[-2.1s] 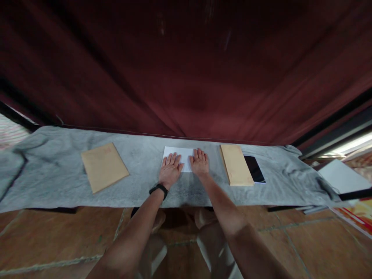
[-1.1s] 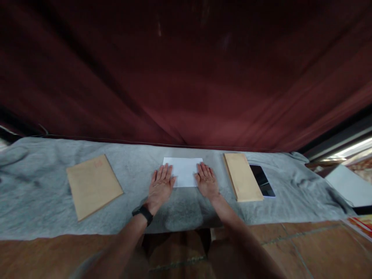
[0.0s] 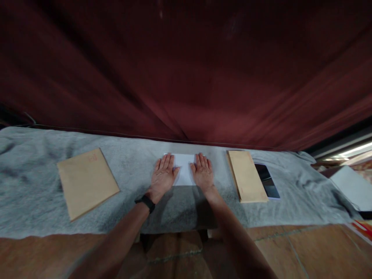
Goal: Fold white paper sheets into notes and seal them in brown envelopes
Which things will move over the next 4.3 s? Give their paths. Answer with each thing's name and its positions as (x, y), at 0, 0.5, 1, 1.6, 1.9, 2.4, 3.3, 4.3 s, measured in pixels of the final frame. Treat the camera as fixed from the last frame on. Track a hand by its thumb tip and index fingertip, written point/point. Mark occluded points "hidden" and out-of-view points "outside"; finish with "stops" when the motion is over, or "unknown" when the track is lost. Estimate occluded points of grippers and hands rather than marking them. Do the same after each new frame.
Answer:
left hand: (177, 168)/(173, 157) (171, 170)/(166, 158) (183, 181)/(186, 168) (170, 174)/(165, 163) (168, 172)/(163, 160) (169, 162)/(166, 150) (173, 175)/(164, 162) (170, 186)/(174, 167)
right hand: (192, 165)/(197, 155) (202, 166)/(207, 157) (184, 176)/(185, 165) (207, 167)/(208, 161) (204, 168)/(204, 166) (207, 169)/(204, 168) (197, 183)/(201, 181) (187, 185)/(184, 174)

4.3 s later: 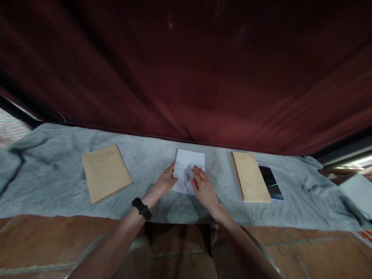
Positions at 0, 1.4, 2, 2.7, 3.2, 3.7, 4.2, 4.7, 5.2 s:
left hand: (177, 180)/(181, 164) (187, 186)/(186, 172) (191, 174)/(193, 165) (187, 168)/(184, 158) (184, 164)/(184, 155) (185, 166)/(183, 156) (190, 185)/(193, 173) (182, 185)/(182, 171) (173, 186)/(173, 173)
right hand: (193, 180)/(190, 170) (189, 179)/(189, 167) (191, 182)/(190, 170) (199, 164)/(200, 157) (188, 164)/(189, 157) (194, 163)/(198, 155) (186, 170)/(188, 161) (190, 180)/(190, 169) (200, 180)/(201, 169)

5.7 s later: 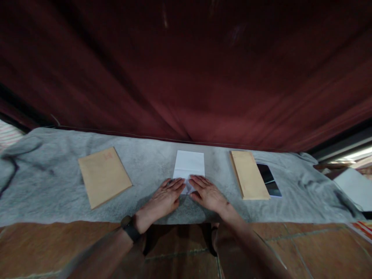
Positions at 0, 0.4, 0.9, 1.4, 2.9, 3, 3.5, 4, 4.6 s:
left hand: (176, 198)/(187, 187) (177, 193)/(187, 186) (177, 191)/(185, 188) (181, 181)/(184, 171) (193, 189)/(186, 172) (192, 189)/(184, 173) (187, 189)/(181, 173) (186, 189)/(185, 175) (186, 190)/(186, 175)
right hand: (192, 194)/(189, 181) (191, 197)/(189, 183) (198, 190)/(189, 184) (206, 179)/(201, 175) (191, 186)/(187, 174) (193, 186)/(190, 174) (192, 187)/(190, 175) (191, 188)/(192, 175) (195, 188)/(195, 175)

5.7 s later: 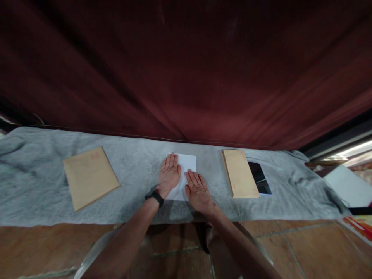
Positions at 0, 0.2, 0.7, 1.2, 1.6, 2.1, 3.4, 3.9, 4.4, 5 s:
left hand: (178, 167)/(176, 156) (174, 168)/(171, 157) (173, 170)/(170, 159) (172, 176)/(171, 164) (180, 190)/(182, 176) (179, 189)/(182, 175) (171, 188)/(169, 174) (189, 180)/(188, 169) (175, 166)/(171, 157) (180, 184)/(177, 171)
right hand: (187, 187)/(186, 174) (190, 181)/(190, 170) (177, 167)/(180, 158) (183, 164)/(191, 156) (194, 168)/(200, 160) (179, 178)/(182, 167) (182, 183)/(188, 170) (190, 184)/(189, 171) (186, 183)/(190, 171) (179, 187)/(177, 174)

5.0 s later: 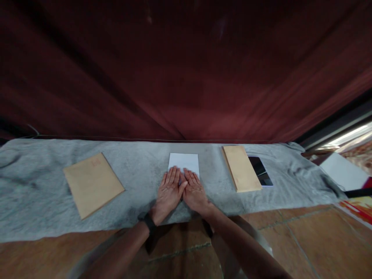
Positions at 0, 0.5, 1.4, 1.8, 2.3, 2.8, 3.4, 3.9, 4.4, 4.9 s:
left hand: (184, 184)/(179, 171) (183, 185)/(177, 171) (175, 183)/(174, 170) (174, 179)/(171, 167) (177, 177)/(176, 165) (183, 180)/(180, 167) (177, 170)/(177, 160) (179, 177)/(177, 166) (178, 178)/(174, 166) (173, 167)/(171, 158)
right hand: (183, 187)/(180, 174) (192, 174)/(195, 163) (183, 186)/(183, 172) (187, 186)/(187, 172) (191, 182)/(191, 170) (194, 168)/(196, 159) (183, 177)/(185, 166) (191, 177)/(192, 166) (184, 186)/(185, 173) (190, 183)/(193, 170)

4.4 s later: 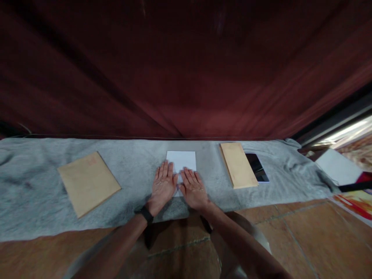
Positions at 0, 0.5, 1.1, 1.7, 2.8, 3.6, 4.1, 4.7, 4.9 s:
white paper sheet: (181, 173) (181, 172) (181, 172) (181, 173) (180, 165) (181, 168) (180, 172) stops
left hand: (175, 176)/(172, 164) (170, 165)/(168, 156) (169, 175)/(170, 163) (171, 178)/(166, 167) (172, 162)/(171, 161) (160, 180)/(175, 174) (172, 193)/(181, 188) (170, 185)/(170, 187) (168, 180)/(167, 185)
right hand: (181, 184)/(182, 171) (188, 180)/(191, 167) (181, 186)/(182, 172) (190, 180)/(192, 168) (197, 160)/(195, 158) (197, 179)/(186, 174) (193, 189)/(185, 186) (195, 180)/(193, 182) (194, 175)/(194, 178)

